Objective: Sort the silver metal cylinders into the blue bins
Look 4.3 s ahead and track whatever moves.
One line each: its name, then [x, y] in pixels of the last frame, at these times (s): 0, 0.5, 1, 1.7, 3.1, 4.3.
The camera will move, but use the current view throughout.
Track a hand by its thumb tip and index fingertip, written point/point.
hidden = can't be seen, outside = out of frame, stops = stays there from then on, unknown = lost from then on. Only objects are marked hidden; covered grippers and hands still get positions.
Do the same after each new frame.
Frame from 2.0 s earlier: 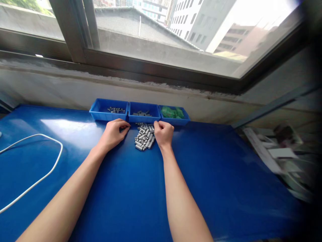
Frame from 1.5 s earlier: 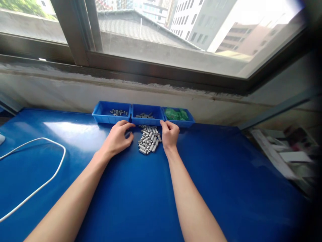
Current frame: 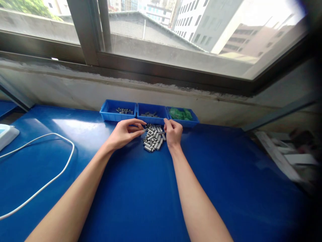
small silver metal cylinder: [144, 130] [144, 126] [126, 107] hidden hidden hidden
small silver metal cylinder: hidden hidden hidden [145, 134] [139, 120] hidden
left hand: [146, 131]/[146, 125] [145, 129]/[144, 120] [126, 109]/[126, 105] [143, 134]/[147, 131] [142, 122]/[139, 119] [143, 132]/[147, 130]
right hand: [165, 118]/[166, 129] [165, 118]/[165, 129] [164, 118]/[164, 129] [162, 119]/[163, 131] [157, 121]/[159, 133] [157, 121]/[160, 133]

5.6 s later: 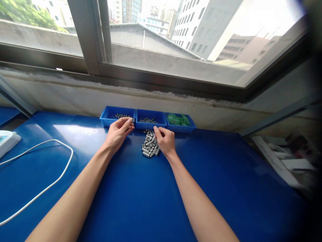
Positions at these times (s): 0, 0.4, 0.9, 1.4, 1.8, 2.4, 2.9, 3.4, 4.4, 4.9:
small silver metal cylinder: hidden hidden hidden hidden [141, 129] [135, 121] [124, 114] hidden hidden hidden
small silver metal cylinder: hidden hidden hidden hidden hidden hidden hidden hidden [141, 139] [142, 131]
left hand: [133, 119]/[132, 119] [133, 119]/[131, 112] [142, 137]/[146, 131] [144, 138]/[144, 136] [143, 130]/[143, 124] [135, 119]/[136, 121] [125, 114]/[123, 111] [141, 127]/[143, 124] [141, 139]/[143, 139] [144, 133]/[140, 134]

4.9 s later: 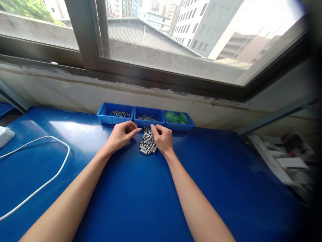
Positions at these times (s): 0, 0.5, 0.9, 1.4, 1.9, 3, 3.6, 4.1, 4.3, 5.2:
small silver metal cylinder: [140, 128] [133, 120] hidden hidden hidden hidden hidden hidden hidden hidden
small silver metal cylinder: hidden hidden hidden hidden hidden [140, 125] [129, 114] [121, 114] hidden hidden
left hand: [141, 130]/[138, 131] [135, 121]/[133, 120] [129, 117]/[125, 106] [131, 118]/[130, 108] [138, 144]/[145, 141] [141, 128]/[140, 127] [127, 116]/[128, 112] [121, 114]/[124, 103] [137, 124]/[138, 119] [141, 137]/[143, 137]

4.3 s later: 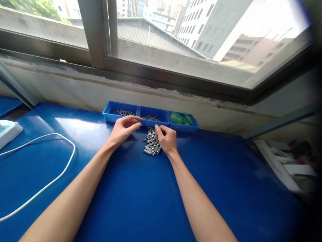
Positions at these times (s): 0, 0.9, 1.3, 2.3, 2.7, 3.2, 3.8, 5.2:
small silver metal cylinder: [144, 140] [145, 136] [145, 126] hidden hidden hidden hidden hidden
small silver metal cylinder: hidden hidden hidden hidden hidden [146, 138] [139, 117] hidden
left hand: [142, 124]/[143, 120] [145, 137]/[147, 137] [146, 127]/[145, 124] [133, 115]/[133, 106] [145, 127]/[147, 125] [143, 140]/[148, 138] [140, 118]/[140, 117] [146, 137]/[155, 135]

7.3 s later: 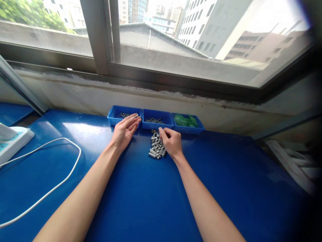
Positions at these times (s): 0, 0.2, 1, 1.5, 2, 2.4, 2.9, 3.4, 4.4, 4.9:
small silver metal cylinder: hidden hidden hidden hidden hidden hidden [137, 137] [141, 135] [138, 122] hidden
small silver metal cylinder: hidden hidden hidden hidden hidden [143, 144] [143, 144] [143, 144] [143, 144] [140, 138]
left hand: [135, 117]/[136, 114] [131, 116]/[132, 110] [147, 128]/[149, 127] [146, 139]/[152, 134] [145, 136]/[149, 128] [145, 138]/[151, 134] [134, 139]/[142, 136] [139, 135]/[141, 135] [139, 122]/[139, 116] [138, 139]/[140, 137]
right hand: [159, 128]/[162, 139] [159, 128]/[162, 139] [158, 133]/[153, 129] [161, 131]/[155, 131] [156, 137]/[148, 130] [156, 135]/[151, 132] [156, 135]/[152, 133] [155, 132]/[152, 132] stops

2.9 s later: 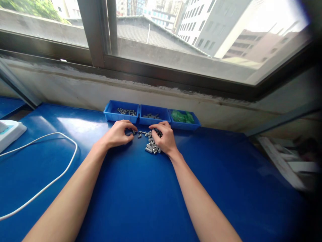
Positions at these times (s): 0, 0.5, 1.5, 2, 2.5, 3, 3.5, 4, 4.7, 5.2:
small silver metal cylinder: [134, 133] [138, 131] [135, 117] hidden hidden hidden hidden hidden hidden hidden
small silver metal cylinder: [139, 136] [139, 136] [139, 136] [137, 133] [138, 129] [139, 124] [129, 111] hidden hidden hidden
small silver metal cylinder: hidden hidden [141, 132] [141, 132] [141, 132] [141, 132] [141, 132] [142, 131] [143, 125] [133, 112]
left hand: [131, 134]/[139, 131] [136, 130]/[138, 131] [137, 118]/[136, 112] [135, 135]/[138, 133] [137, 130]/[141, 123] [141, 126]/[141, 123] [131, 113]/[130, 108] [141, 131]/[143, 128] [144, 126]/[143, 124] [133, 113]/[132, 112]

